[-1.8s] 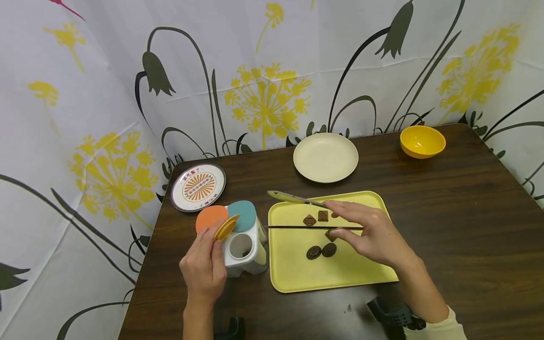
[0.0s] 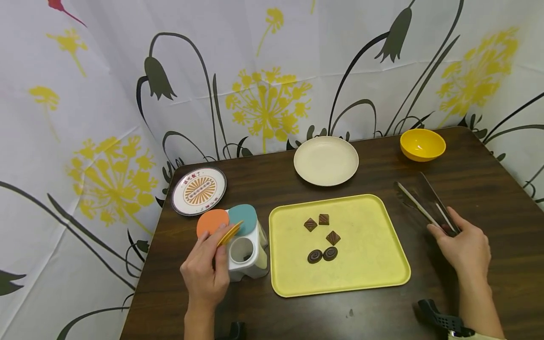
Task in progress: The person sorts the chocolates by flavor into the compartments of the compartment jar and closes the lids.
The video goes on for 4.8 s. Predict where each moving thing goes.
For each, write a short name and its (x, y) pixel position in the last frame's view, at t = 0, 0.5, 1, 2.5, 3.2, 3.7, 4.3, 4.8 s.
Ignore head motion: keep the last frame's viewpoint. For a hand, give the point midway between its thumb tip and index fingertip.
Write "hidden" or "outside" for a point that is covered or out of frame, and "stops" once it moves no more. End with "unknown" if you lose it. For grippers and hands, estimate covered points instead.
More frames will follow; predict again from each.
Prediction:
metal tongs: (430, 209) (431, 210) (432, 210) (440, 224) stops
left hand: (217, 233) (217, 233) (217, 234) (219, 235) (226, 241) (228, 247) (223, 243) (223, 243)
right hand: (428, 213) (427, 215) (426, 214) (284, 222) (240, 243) (234, 255) stops

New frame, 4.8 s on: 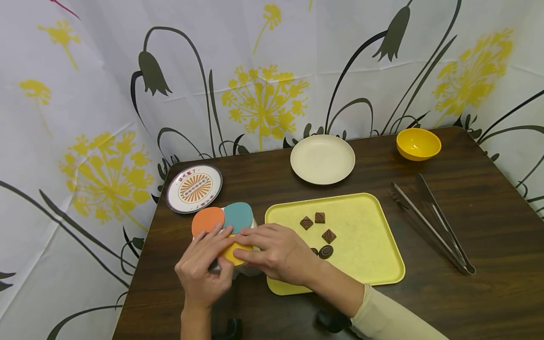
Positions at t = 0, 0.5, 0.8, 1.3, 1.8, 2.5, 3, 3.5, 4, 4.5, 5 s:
left hand: (218, 242) (218, 243) (218, 243) (217, 241) (219, 237) (224, 256) (236, 254) (233, 251) stops
right hand: (229, 255) (232, 252) (232, 251) (232, 254) (235, 247) (241, 226) (238, 256) stops

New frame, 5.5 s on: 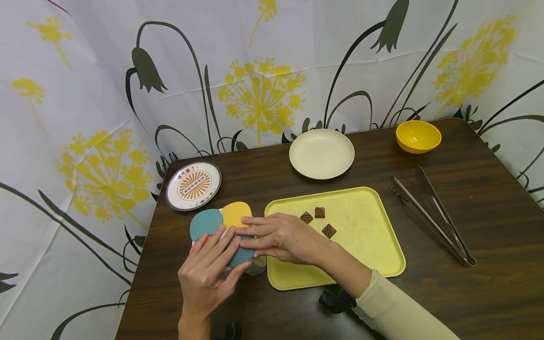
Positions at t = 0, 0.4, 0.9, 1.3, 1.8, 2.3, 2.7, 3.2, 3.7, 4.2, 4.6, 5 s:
metal tongs: (434, 216) (434, 216) (434, 216) (434, 216) (434, 216) (434, 216) (434, 216) (434, 216) (434, 216) (426, 202) (427, 203) (424, 196)
left hand: (234, 247) (234, 247) (232, 245) (227, 241) (219, 237) (215, 231) stops
right hand: (237, 250) (237, 250) (236, 248) (234, 242) (235, 226) (236, 220) (236, 225) (267, 233) (381, 202) (418, 207) (420, 207) (415, 200)

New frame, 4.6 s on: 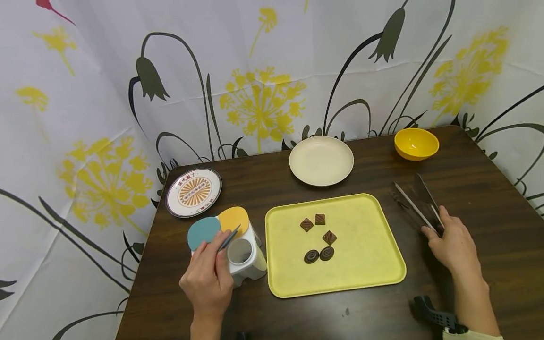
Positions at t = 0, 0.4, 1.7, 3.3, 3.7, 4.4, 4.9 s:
metal tongs: (426, 209) (423, 202) (348, 221) (341, 210) (315, 228) (285, 244) (285, 245)
square chocolate: (320, 219) (320, 219) (320, 219) (307, 205) (275, 228) (245, 249) hidden
right hand: (419, 213) (415, 206) (343, 224) (338, 220) (312, 234) (284, 247) (283, 248)

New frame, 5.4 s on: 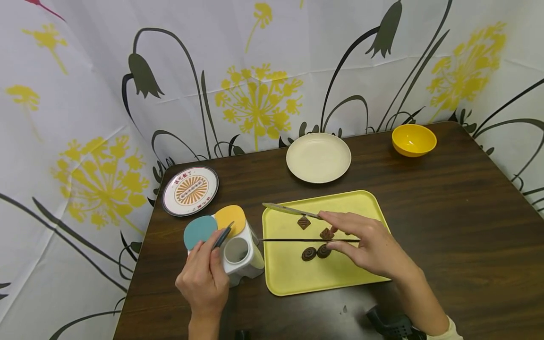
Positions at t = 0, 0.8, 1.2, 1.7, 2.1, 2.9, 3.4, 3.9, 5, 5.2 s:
metal tongs: (313, 228) (352, 232) (353, 233) (354, 232) (354, 232) (350, 227) (332, 231) (294, 239) (282, 244) (292, 237)
square chocolate: (326, 235) (326, 235) (326, 235) (326, 228) (326, 228) (317, 225) (295, 230) (255, 244) hidden hidden
right hand: (312, 231) (347, 234) (348, 236) (350, 234) (349, 234) (347, 230) (332, 235) (298, 240) (285, 244) (294, 237)

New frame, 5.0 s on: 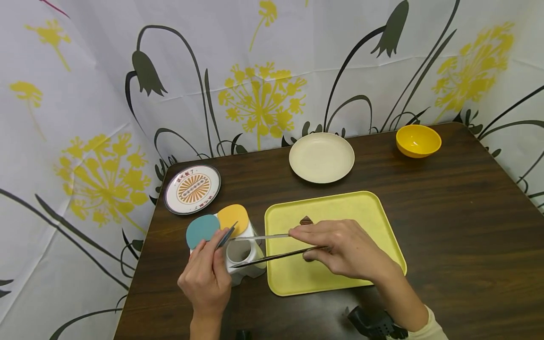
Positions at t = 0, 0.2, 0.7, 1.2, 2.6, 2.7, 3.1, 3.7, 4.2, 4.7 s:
metal tongs: (285, 245) (295, 237) (325, 224) (332, 224) (332, 221) (332, 222) (332, 223) (331, 223) (319, 220) (284, 241)
square chocolate: (306, 220) (306, 220) (306, 220) (306, 220) (307, 216) (306, 217) (305, 220) (304, 219) (281, 217) (245, 247)
right hand: (287, 244) (297, 238) (322, 225) (324, 225) (326, 223) (327, 223) (326, 224) (326, 224) (317, 225) (288, 242)

